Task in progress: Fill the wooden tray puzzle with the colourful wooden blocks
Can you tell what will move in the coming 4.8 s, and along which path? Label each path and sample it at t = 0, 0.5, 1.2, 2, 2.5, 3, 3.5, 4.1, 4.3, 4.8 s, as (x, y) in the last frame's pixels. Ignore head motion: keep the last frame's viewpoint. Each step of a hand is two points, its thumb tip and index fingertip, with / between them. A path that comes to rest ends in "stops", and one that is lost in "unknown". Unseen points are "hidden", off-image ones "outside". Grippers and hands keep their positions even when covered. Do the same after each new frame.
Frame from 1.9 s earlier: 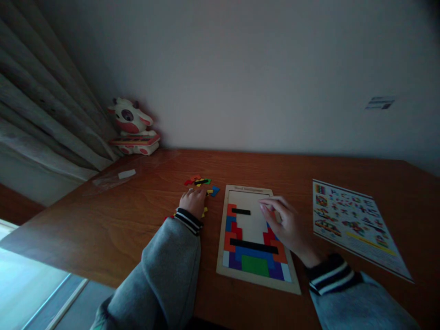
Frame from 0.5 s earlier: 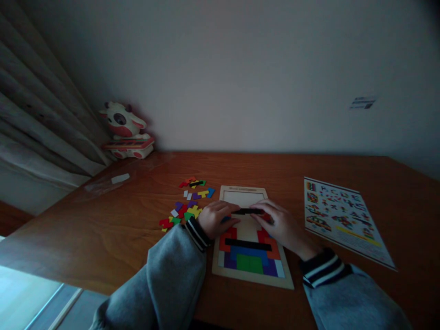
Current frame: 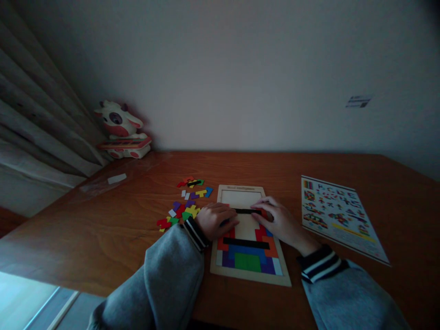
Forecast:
yellow T-shaped block: (192, 211) (192, 211) (192, 211) (192, 211) (192, 211) (192, 211) hidden hidden hidden (205, 201)
green square block: (186, 215) (186, 215) (186, 215) (186, 215) (186, 215) (186, 215) (186, 215) (186, 215) (186, 215) (201, 211)
left hand: (238, 223)/(238, 218) (238, 223)/(238, 219) (237, 219)/(237, 217) (218, 209)/(221, 202) (174, 233)/(176, 209) (196, 224)/(198, 212) (192, 223)/(198, 216) (188, 215)/(195, 209) (189, 214)/(195, 209) (201, 203)/(203, 199)
right hand: (255, 214)/(251, 209) (255, 212)/(252, 211) (257, 209)/(253, 207) (268, 202)/(266, 199) (268, 204)/(267, 201) (266, 205)/(265, 201) (266, 204)/(265, 202) (245, 234)/(235, 229) (241, 241)/(230, 234) (243, 218)/(237, 211)

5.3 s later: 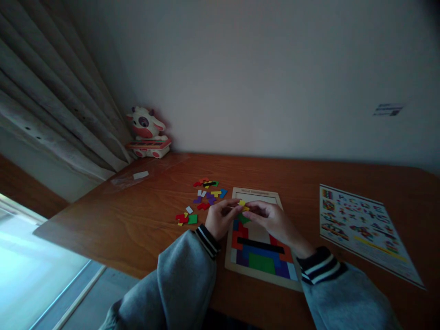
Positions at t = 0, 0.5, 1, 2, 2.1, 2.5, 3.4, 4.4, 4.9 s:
yellow T-shaped block: (243, 204) (241, 206) (253, 210) (256, 236) stops
green square block: (243, 218) (233, 221) (223, 224) stops
red zigzag block: (182, 218) (182, 218) (182, 218) (182, 218) (182, 218) hidden hidden (181, 220) (197, 212)
left hand: (242, 207)/(240, 202) (240, 208)/(238, 205) (236, 209)/(237, 206) (235, 216)/(238, 216) (235, 216)/(238, 216) (220, 220)/(221, 210) (198, 219)/(200, 205) (182, 226)/(186, 213) (204, 218)/(205, 206)
right hand: (245, 213)/(242, 209) (245, 210)/(242, 206) (257, 215)/(255, 211) (256, 225)/(258, 224) (257, 224)/(259, 223) (265, 215)/(264, 217) stops

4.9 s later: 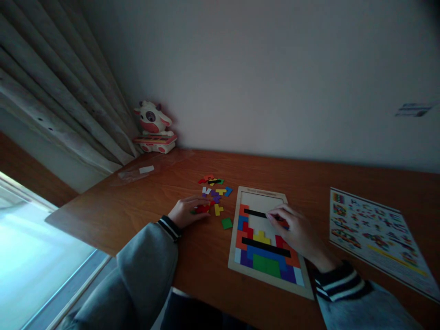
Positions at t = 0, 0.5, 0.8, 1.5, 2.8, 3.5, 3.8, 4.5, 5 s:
red zigzag block: (201, 209) (259, 214) (259, 213) (276, 218) (294, 202) (289, 204) (277, 206) (271, 214) (270, 230)
left hand: (208, 215)/(210, 203) (269, 223)/(268, 210) (268, 226)/(267, 209) (260, 215)/(263, 211) (261, 218)/(263, 219) (258, 216)/(261, 218) (259, 216)/(262, 217) (255, 210)/(258, 208) (255, 212)/(259, 210)
right hand: (270, 217)/(268, 219) (269, 214)/(264, 212) (268, 214)/(264, 215) (281, 214)/(275, 207) (300, 199)/(294, 194) (292, 203)/(288, 198) (281, 210)/(278, 206) (274, 218)/(270, 208) (270, 226)/(268, 224)

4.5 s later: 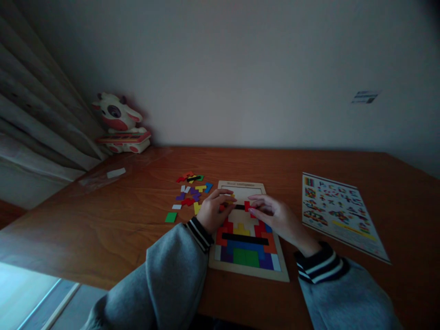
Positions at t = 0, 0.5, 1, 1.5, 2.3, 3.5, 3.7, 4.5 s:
red zigzag block: (249, 207) (249, 223) (250, 228) stops
yellow block: (232, 197) (231, 201) (232, 201) (237, 208) (235, 220) (236, 224) stops
left hand: (233, 205)/(236, 202) (234, 207)/(237, 204) (234, 207)/(238, 203) (237, 206)/(238, 201) (227, 196)/(229, 193) (238, 219)/(235, 219) (239, 221)/(240, 218) (234, 217)/(239, 214)
right hand: (251, 211)/(248, 201) (248, 219)/(247, 218) (247, 222)/(245, 217) (250, 210)/(247, 207) (242, 216)/(237, 217) (247, 207)/(245, 213) (258, 198)/(253, 201) (259, 198)/(256, 202)

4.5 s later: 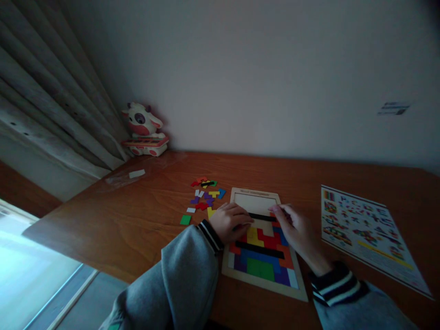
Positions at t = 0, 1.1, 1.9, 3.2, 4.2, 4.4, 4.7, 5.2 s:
green square block: (186, 220) hidden (241, 221) (247, 220) stops
left hand: (249, 225)/(253, 222) (190, 225)/(195, 221) (238, 226)/(241, 222) (240, 224)/(249, 222) (229, 202)/(235, 200) (214, 189)/(216, 182) (213, 190)/(217, 186) (214, 193)/(217, 190)
right hand: (275, 208)/(271, 212) (276, 207)/(273, 212) (272, 210)/(268, 213) (258, 230)/(251, 228) (267, 216)/(264, 214) (268, 214)/(265, 214) (273, 211)/(270, 209) (276, 209)/(274, 208)

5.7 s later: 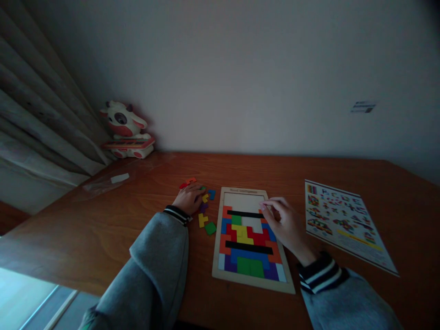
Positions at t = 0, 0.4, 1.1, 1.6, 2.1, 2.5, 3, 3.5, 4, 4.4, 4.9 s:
green block: (203, 188) (202, 190) (200, 192) (239, 220) (241, 220) (243, 221) stops
black bar block: hidden hidden (195, 193) (194, 201) stops
left hand: (201, 195)/(206, 192) (201, 197)/(206, 191) (203, 193)/(200, 181) (245, 224)/(244, 216) (249, 233)/(252, 223) (248, 232)/(251, 223) (223, 211)/(227, 206) (207, 231)/(211, 215) (201, 226)/(208, 212) (197, 212)/(202, 204) (194, 205)/(199, 199)

